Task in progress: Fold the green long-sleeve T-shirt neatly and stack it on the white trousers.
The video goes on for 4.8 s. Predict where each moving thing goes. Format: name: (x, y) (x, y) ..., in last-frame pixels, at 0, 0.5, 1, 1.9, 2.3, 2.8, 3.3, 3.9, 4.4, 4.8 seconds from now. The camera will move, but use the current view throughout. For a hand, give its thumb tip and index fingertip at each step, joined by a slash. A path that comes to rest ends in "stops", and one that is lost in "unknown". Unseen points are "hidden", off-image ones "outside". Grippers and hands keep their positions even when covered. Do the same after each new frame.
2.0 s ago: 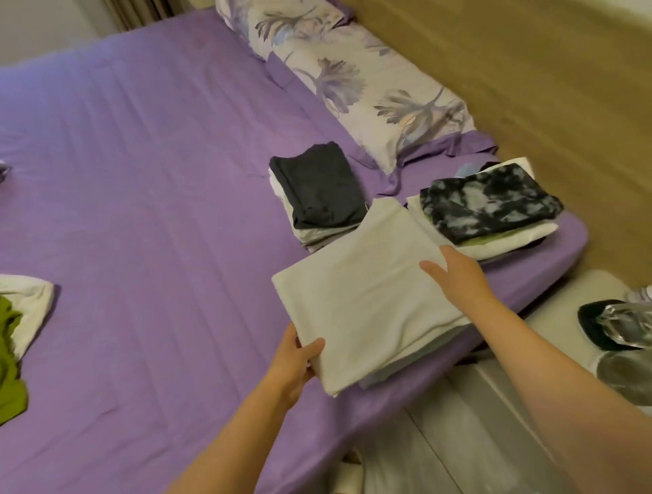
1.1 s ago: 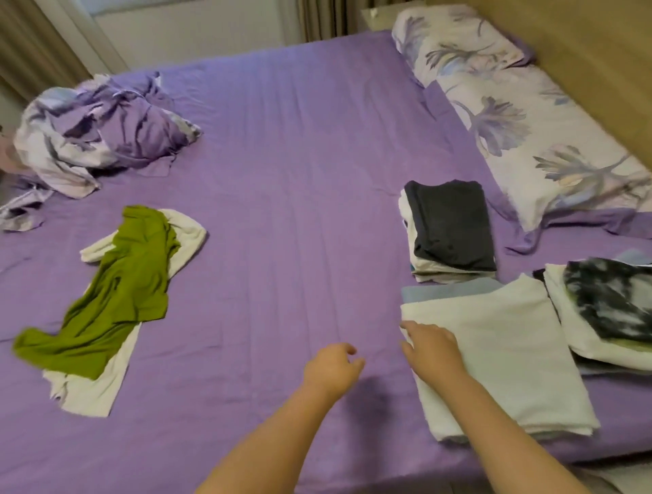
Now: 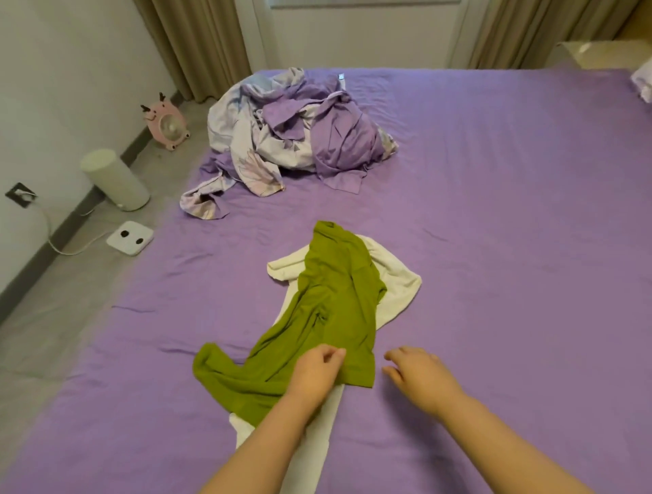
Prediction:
green long-sleeve T-shirt: (318, 316) (333, 305) (330, 306) (335, 267) (576, 289) outside hidden hidden hidden hidden
left hand: (343, 350)/(342, 357) (337, 294)/(343, 301) (339, 257)/(341, 259) outside unknown
right hand: (384, 361)/(382, 350) (358, 300)/(372, 284) (330, 314)/(316, 296) (387, 206)/(401, 216) outside unknown

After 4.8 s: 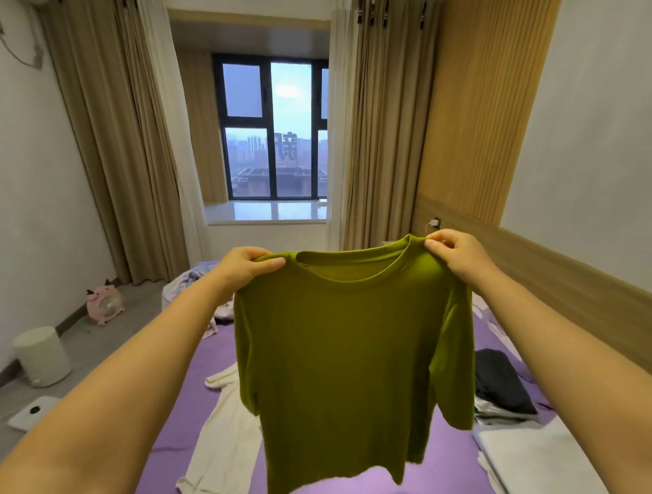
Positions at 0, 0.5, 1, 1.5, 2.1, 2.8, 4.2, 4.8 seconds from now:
green long-sleeve T-shirt: (346, 362) (381, 362) (396, 365) (385, 414) (346, 442) (340, 439) (350, 435) (357, 441)
left hand: (283, 258)/(282, 265) (297, 241)/(296, 242) (315, 266)/(319, 269) (312, 333)/(313, 337) (301, 406)/(299, 412) (291, 380)/(290, 384) (388, 403)/(371, 381) (350, 431)/(350, 422)
right hand: (424, 239)/(420, 242) (453, 254)/(445, 261) (454, 263)/(444, 268) (417, 321)/(416, 328) (381, 395)/(384, 400) (365, 377)/(366, 381) (421, 408)/(418, 397) (361, 429)/(358, 411)

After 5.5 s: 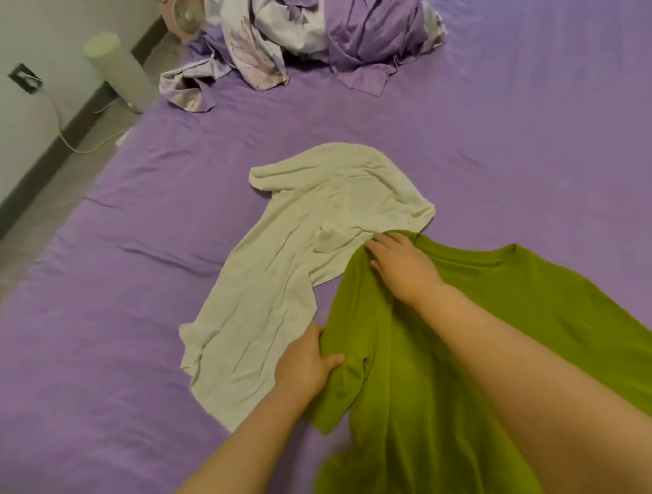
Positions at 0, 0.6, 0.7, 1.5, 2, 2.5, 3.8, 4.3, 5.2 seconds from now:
green long-sleeve T-shirt: (469, 392) (450, 374) (449, 372) (455, 375) (472, 379) (471, 383) (452, 391) (467, 395) (464, 410)
left hand: (343, 350)/(328, 331) (297, 295)/(286, 303) (290, 304)/(275, 300) (255, 282)/(255, 282) (363, 296)/(374, 294) (387, 344)/(383, 287) (603, 384)/(600, 336) (608, 375)/(590, 330) (455, 363)/(451, 344)
right hand: (372, 257)/(366, 237) (367, 246)/(371, 241) (361, 250)/(359, 238) (321, 296)/(337, 258) (383, 303)/(393, 295) (448, 324)/(449, 291) outside outside (527, 437)/(533, 393)

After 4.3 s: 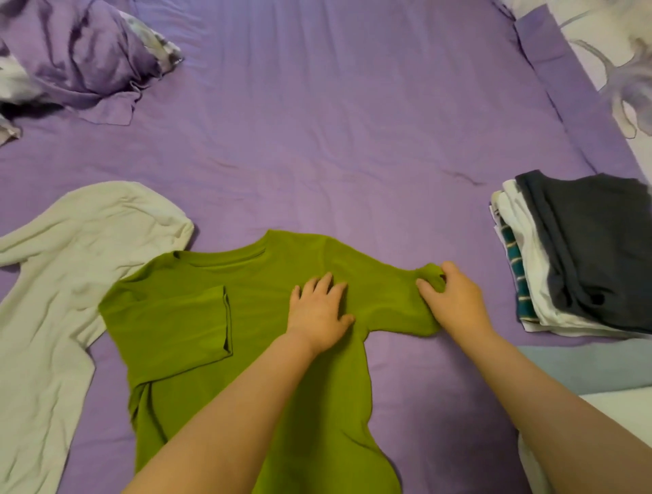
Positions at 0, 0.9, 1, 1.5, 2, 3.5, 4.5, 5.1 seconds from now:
green long-sleeve T-shirt: (250, 382) (261, 394) (261, 394) (257, 397) (240, 430) (256, 397) (266, 404) (271, 391)
left hand: (354, 311)/(342, 279) (228, 360)/(230, 342) (227, 405)/(231, 384) outside/(116, 474) outside outside outside outside
right hand: (419, 280)/(431, 282) (308, 392)/(311, 351) (310, 423)/(315, 376) outside/(228, 478) outside outside/(353, 489) outside outside

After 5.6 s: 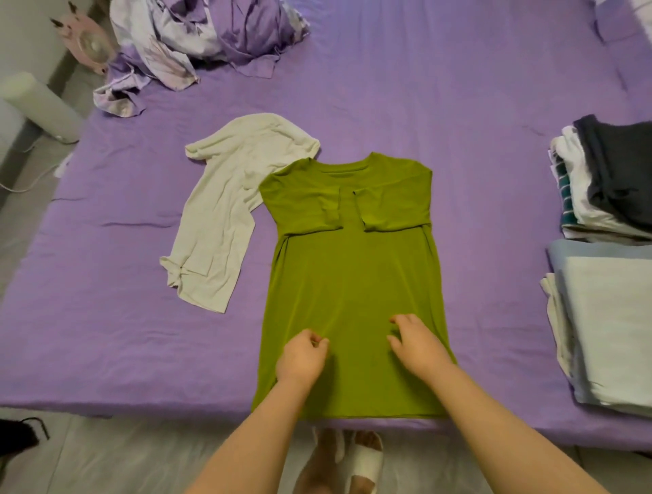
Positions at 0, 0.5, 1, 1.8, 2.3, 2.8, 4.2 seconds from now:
green long-sleeve T-shirt: (354, 280) (354, 280) (354, 280) (354, 280) (357, 280) (355, 267) (354, 244)
left hand: (324, 337)/(321, 342) (313, 249)/(310, 250) (336, 223)/(333, 198) (329, 323)/(329, 293) (342, 386)/(342, 374) (343, 317)/(340, 312) (312, 171)/(309, 166)
right hand: (388, 335)/(390, 319) (370, 251)/(374, 243) (358, 227)/(354, 201) (352, 334)/(353, 300) (382, 422)/(374, 389) (374, 315)/(376, 316) (363, 171)/(366, 165)

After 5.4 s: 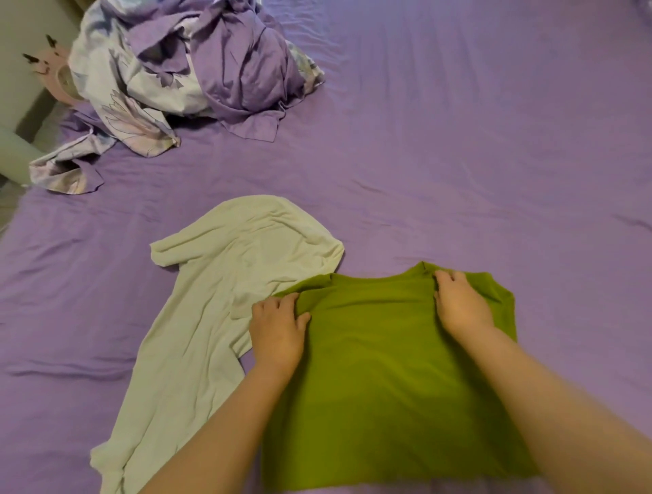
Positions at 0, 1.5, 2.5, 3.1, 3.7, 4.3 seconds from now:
green long-sleeve T-shirt: (392, 377) (398, 374) (423, 376) (449, 360) (453, 365) (605, 441)
left hand: (306, 306)/(291, 287) (248, 356)/(286, 366) (356, 448)/(363, 432) (469, 408)/(456, 385) (427, 349)/(427, 340) (560, 387)/(582, 382)
right hand: (439, 291)/(436, 278) (304, 353)/(310, 319) (368, 326)/(364, 288) (500, 332)/(520, 315) (487, 346)/(482, 326) outside

